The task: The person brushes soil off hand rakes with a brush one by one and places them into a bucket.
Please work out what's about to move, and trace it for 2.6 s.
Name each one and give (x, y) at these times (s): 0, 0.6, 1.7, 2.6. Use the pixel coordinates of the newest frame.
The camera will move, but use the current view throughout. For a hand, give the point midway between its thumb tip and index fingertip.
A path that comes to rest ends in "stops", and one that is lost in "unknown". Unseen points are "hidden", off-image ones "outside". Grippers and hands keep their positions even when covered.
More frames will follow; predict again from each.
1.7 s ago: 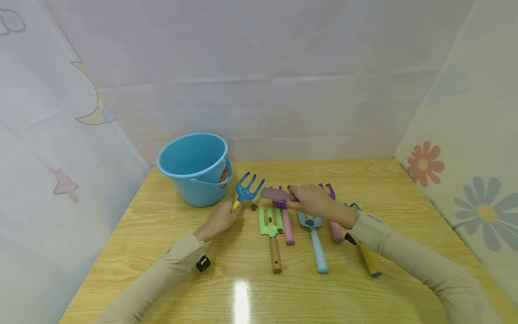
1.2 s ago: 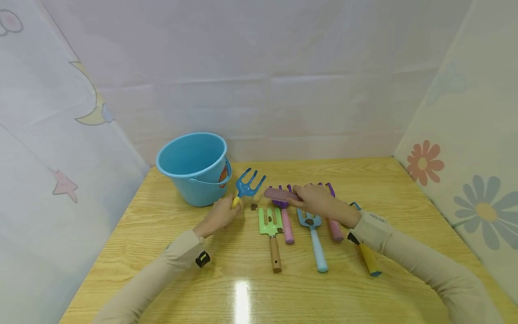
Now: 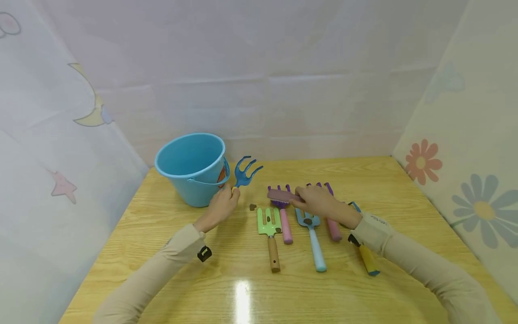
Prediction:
blue hand rake with yellow handle: (239, 184) (244, 185) (244, 175) (222, 150)
left hand: (241, 193) (247, 196) (252, 183) (227, 154)

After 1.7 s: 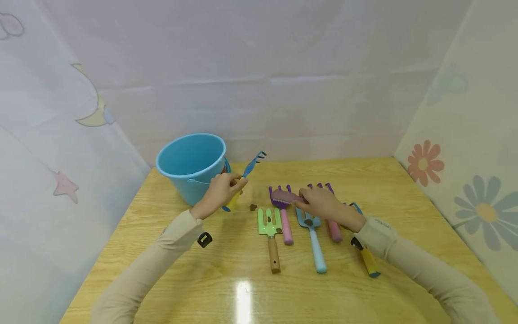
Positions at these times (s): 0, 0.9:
blue hand rake with yellow handle: (244, 176) (223, 150)
left hand: (252, 183) (227, 154)

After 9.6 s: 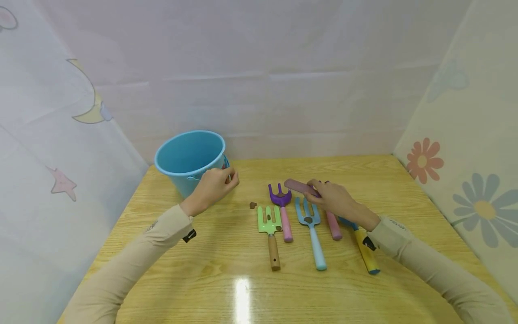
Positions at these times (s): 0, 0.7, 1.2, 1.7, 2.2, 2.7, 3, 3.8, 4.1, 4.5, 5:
left hand: (239, 179) (248, 196) (255, 203) (257, 208) (260, 215) (262, 228) (263, 233) (270, 241) (272, 242) (275, 244) (278, 242)

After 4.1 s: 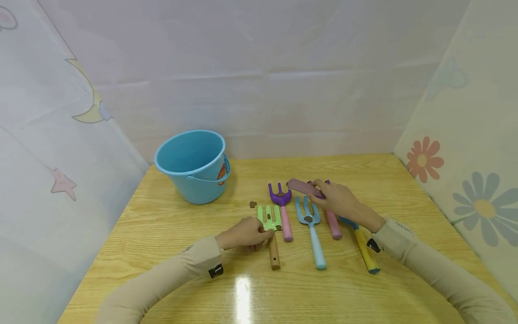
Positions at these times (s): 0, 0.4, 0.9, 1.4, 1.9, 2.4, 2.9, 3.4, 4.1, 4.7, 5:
green hand rake with wooden handle: (272, 235) (272, 235) (272, 235) (271, 235) (267, 234) (262, 232) (260, 232) (258, 230) (255, 228) stops
left hand: (272, 242) (275, 243) (278, 241) (276, 243) (272, 242) (266, 239) (263, 240) (264, 239) (259, 236) stops

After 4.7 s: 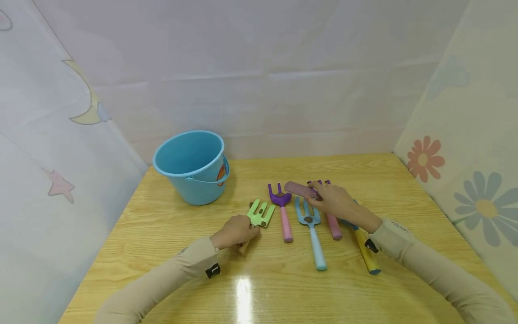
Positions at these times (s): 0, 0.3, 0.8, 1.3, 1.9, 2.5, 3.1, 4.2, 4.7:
green hand rake with wooden handle: (253, 228) (253, 226) (250, 223) (248, 221) (246, 217) stops
mauve cleaning brush: (303, 191) (302, 191) (301, 192) (296, 192) (294, 193) (289, 192) (280, 193) (271, 198) (270, 198)
left hand: (258, 235) (257, 233) (256, 230) (253, 226) (253, 224) stops
right hand: (313, 193) (312, 193) (310, 195) (307, 195) (305, 196) (298, 195) (290, 194) (280, 201) (280, 202)

